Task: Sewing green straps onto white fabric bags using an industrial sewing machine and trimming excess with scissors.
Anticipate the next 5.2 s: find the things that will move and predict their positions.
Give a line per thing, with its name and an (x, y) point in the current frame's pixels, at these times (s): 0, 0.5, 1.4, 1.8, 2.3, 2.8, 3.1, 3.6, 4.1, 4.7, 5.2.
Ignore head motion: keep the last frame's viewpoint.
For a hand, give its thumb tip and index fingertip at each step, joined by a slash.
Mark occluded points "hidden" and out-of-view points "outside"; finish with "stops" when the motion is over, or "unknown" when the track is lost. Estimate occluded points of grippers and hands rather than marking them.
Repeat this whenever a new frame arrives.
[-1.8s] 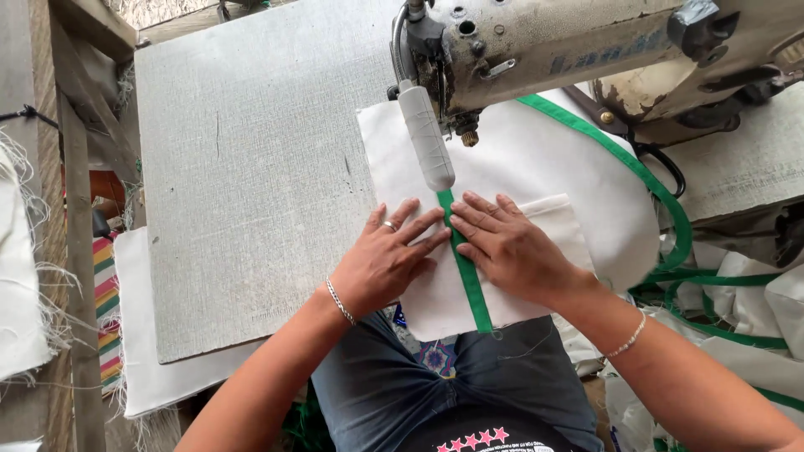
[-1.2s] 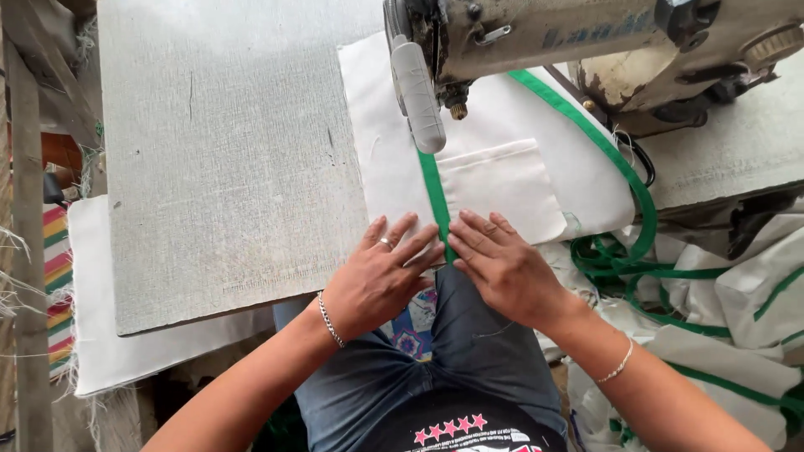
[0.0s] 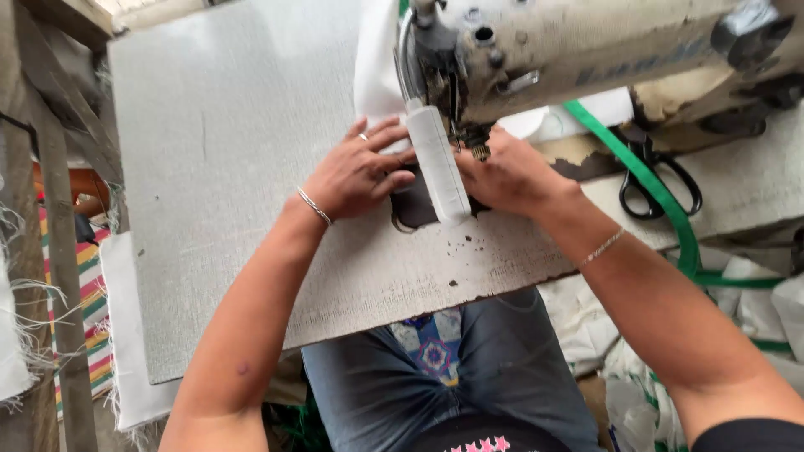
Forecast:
white fabric bag panel with pocket: (440, 88) (377, 5) (369, 42) (363, 153) (337, 251) (317, 229) (308, 229) (223, 205) (353, 337) (450, 260) (460, 275)
green strap: (634, 163) outside (368, 2) (372, 114) (392, 284) (267, 281) (271, 341) (127, 255) outside (457, 366) (420, 374)
left hand: (420, 180)/(428, 155) (424, 105)/(434, 74) (414, 114)/(417, 78) (395, 151)/(383, 146) (363, 275)/(318, 221) (263, 285)/(222, 294) (271, 338)/(241, 358) (109, 242)/(74, 253) (377, 289)/(365, 260) (380, 257)/(352, 230) (422, 272)/(407, 230)
right hand: (461, 166)/(458, 162) (442, 189)/(431, 153) (439, 193)/(436, 142) (460, 229)/(459, 208) (467, 281)/(467, 264) (537, 262)/(555, 235) (431, 346)/(431, 327) (512, 342)/(513, 334) (368, 260)/(359, 225) (496, 224)/(500, 190) (481, 262)/(477, 207)

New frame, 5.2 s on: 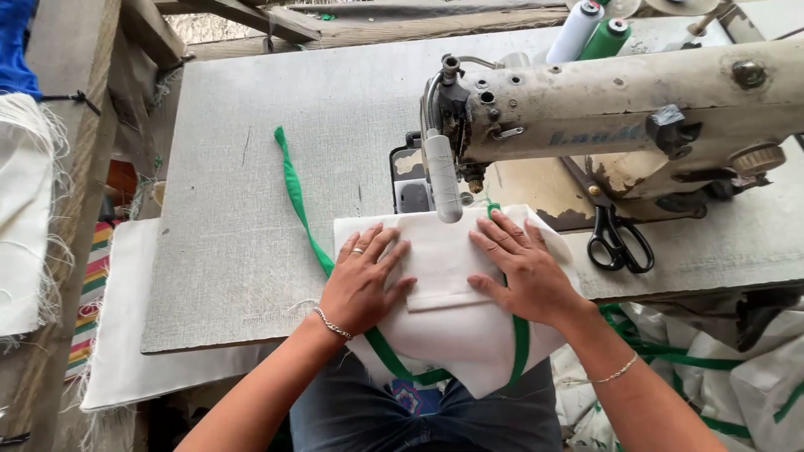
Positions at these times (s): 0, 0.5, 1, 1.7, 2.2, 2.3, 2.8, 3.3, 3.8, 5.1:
white fabric bag panel with pocket: (450, 289) (452, 286) (462, 280) (465, 276) (474, 273) (475, 270) (479, 276) (488, 273) stops
green strap: (402, 373) (391, 357) (407, 358) (410, 352) (417, 354) (419, 351) (414, 371) (396, 407) (410, 410) (466, 429)
left hand: (418, 280)/(410, 243) (422, 279)/(421, 237) (433, 267)/(416, 218) (439, 274)/(419, 210) (452, 278)/(431, 210) (451, 276)/(430, 210) (442, 280)/(425, 218) (464, 429)/(459, 418) (514, 398)/(510, 357) outside/(219, 447)
right hand: (469, 281)/(471, 234) (469, 271)/(470, 224) (481, 260)/(484, 209) (487, 249)/(492, 199) (503, 247)/(506, 196) (502, 247)/(505, 196) (504, 247)/(505, 197) (616, 267)/(613, 283) (519, 383)/(529, 396) (526, 368)/(555, 399)

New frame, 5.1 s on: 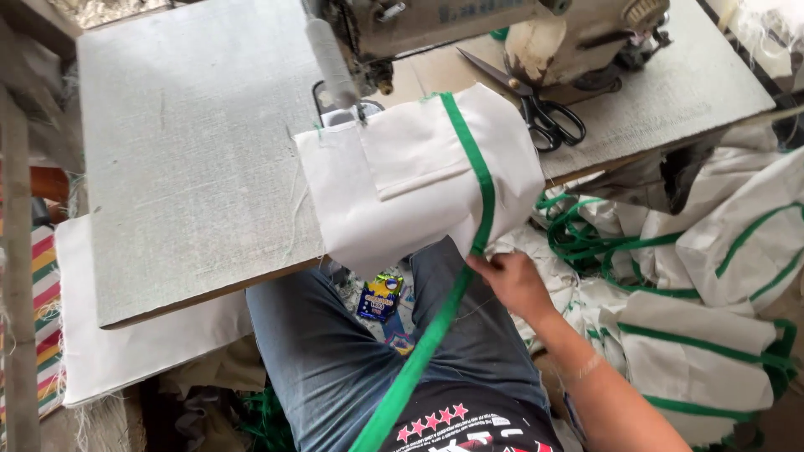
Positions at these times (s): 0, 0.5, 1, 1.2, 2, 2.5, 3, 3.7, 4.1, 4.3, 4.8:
green strap: (433, 333) (415, 338) (431, 334) (428, 335) (429, 350) (414, 348) (413, 344) (420, 342) (422, 358) stops
left hand: (233, 412)/(208, 406) (270, 300)/(228, 304) (355, 132)/(347, 114) (359, 133)/(353, 114) (375, 170)/(357, 132) (375, 174)/(360, 137) (377, 165)/(365, 135) (378, 161)/(365, 138) (376, 216)/(382, 186) (392, 271)/(394, 233) (394, 250)/(395, 238)
right hand: (471, 259)/(502, 281) (453, 355)/(461, 375) (430, 314)/(426, 340) (420, 317)/(413, 341) (385, 171)/(379, 130) (388, 185)/(382, 143) (386, 177)/(371, 151) (397, 181)/(395, 171) (407, 302)/(412, 330) (405, 307)/(424, 331) (412, 247)/(381, 221)

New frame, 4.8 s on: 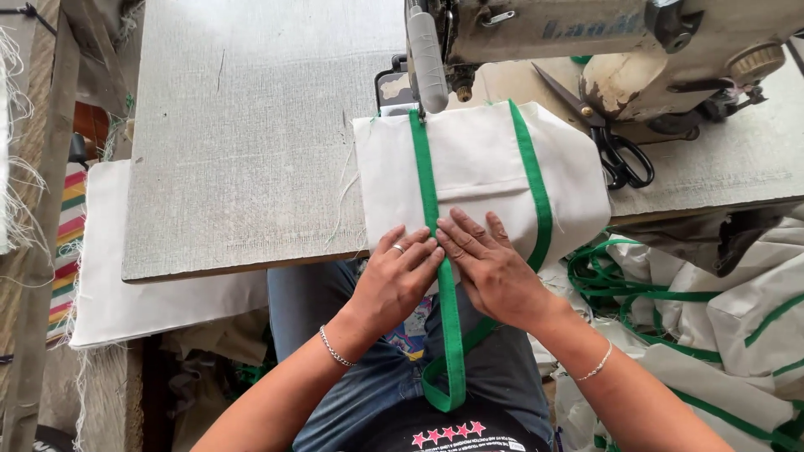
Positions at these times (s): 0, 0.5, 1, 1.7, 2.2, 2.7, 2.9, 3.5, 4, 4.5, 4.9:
white fabric bag panel with pocket: (477, 188) (477, 183) (474, 184) (459, 159) (463, 145) (467, 153) (467, 151) (467, 148) (467, 146) (462, 139) (440, 100)
green strap: (450, 383) (450, 355) (456, 327) (445, 294) (440, 277) (439, 289) (454, 308) (467, 335) (470, 334) (468, 307) (474, 277)
left hand: (441, 264)/(444, 252) (438, 261)/(446, 249) (413, 251)/(439, 219) (403, 164)/(423, 146) (424, 236)/(432, 206) (417, 249)/(427, 214) (417, 252)/(423, 218) (433, 247)/(439, 239) (430, 245)/(435, 243) (412, 262)/(429, 237) (404, 202)/(418, 182)
right hand: (459, 264)/(433, 233) (453, 261)/(435, 230) (466, 257)/(435, 233) (447, 173)/(422, 151) (429, 288)/(444, 264) (431, 284)/(446, 291) (440, 289)/(447, 313) (445, 241)/(439, 226) (449, 258)/(438, 236) (463, 256)/(437, 243) (446, 189)/(434, 186)

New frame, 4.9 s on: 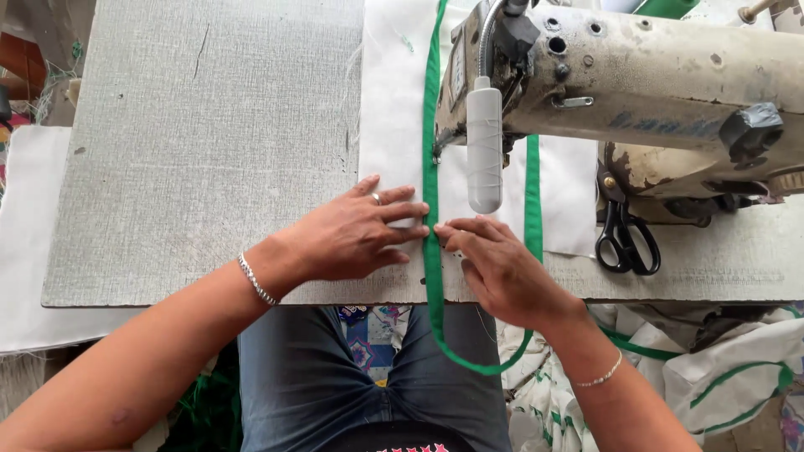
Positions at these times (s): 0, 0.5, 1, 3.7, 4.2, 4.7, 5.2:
white fabric bag panel with pocket: (465, 144) (480, 125) (328, 208) (378, 266) (377, 268) (373, 270) (374, 209)
green strap: (477, 367) (442, 284) (306, 235) (388, 16) (387, 27) (398, 40) outside
left hand: (410, 262)/(427, 236) (433, 98)/(444, 88) (371, 252)/(347, 233) (430, 214)/(435, 165) (426, 228)/(433, 189) (409, 327)/(435, 305) (410, 266)/(430, 240)
right hand: (460, 257)/(448, 251) (456, 307)/(450, 291) (503, 408)/(503, 397) unknown

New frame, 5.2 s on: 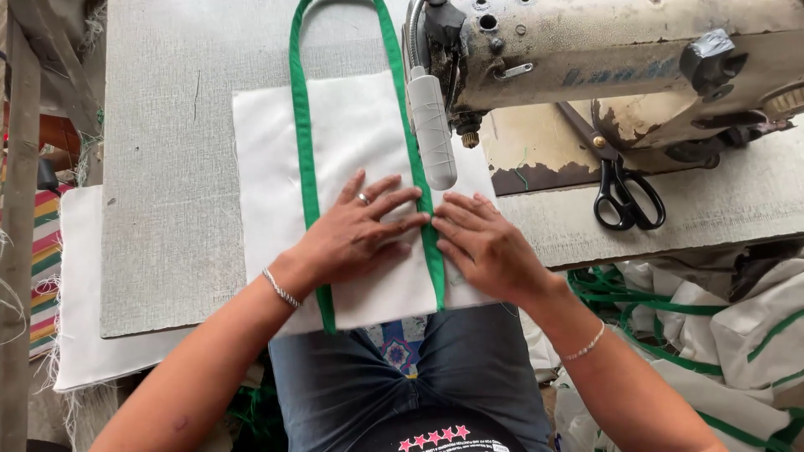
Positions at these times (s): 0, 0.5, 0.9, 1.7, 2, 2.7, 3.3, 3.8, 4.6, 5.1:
white fabric bag panel with pocket: (367, 201) (366, 180) (364, 182) (363, 138) (348, 85) (230, 83) (239, 246) (228, 266) stops
green strap: (308, 13) (299, 57) (295, 55) (300, 12) outside (192, 9) outside outside outside outside
black-handled scissors: (613, 169) (613, 169) (613, 169) (613, 169) (613, 169) (609, 168) (489, 334) (438, 304) (440, 309) (446, 296)
left hand: (409, 248)/(424, 221) (416, 284)/(434, 258) (419, 306)/(432, 274) (405, 268)/(425, 234) (394, 215)/(409, 184) (371, 144)/(366, 116) (376, 283)/(350, 222) (375, 288)/(347, 235) (375, 299)/(352, 205) (376, 298)/(349, 208)
right hand: (435, 241)/(430, 221) (487, 342)/(500, 337) (439, 323)/(436, 275) (432, 278)/(433, 232) (419, 224)/(430, 185) (609, 213)/(614, 176) (501, 378)/(491, 322) (443, 338)/(439, 288) (453, 342)/(445, 295) (457, 329)/(451, 286)

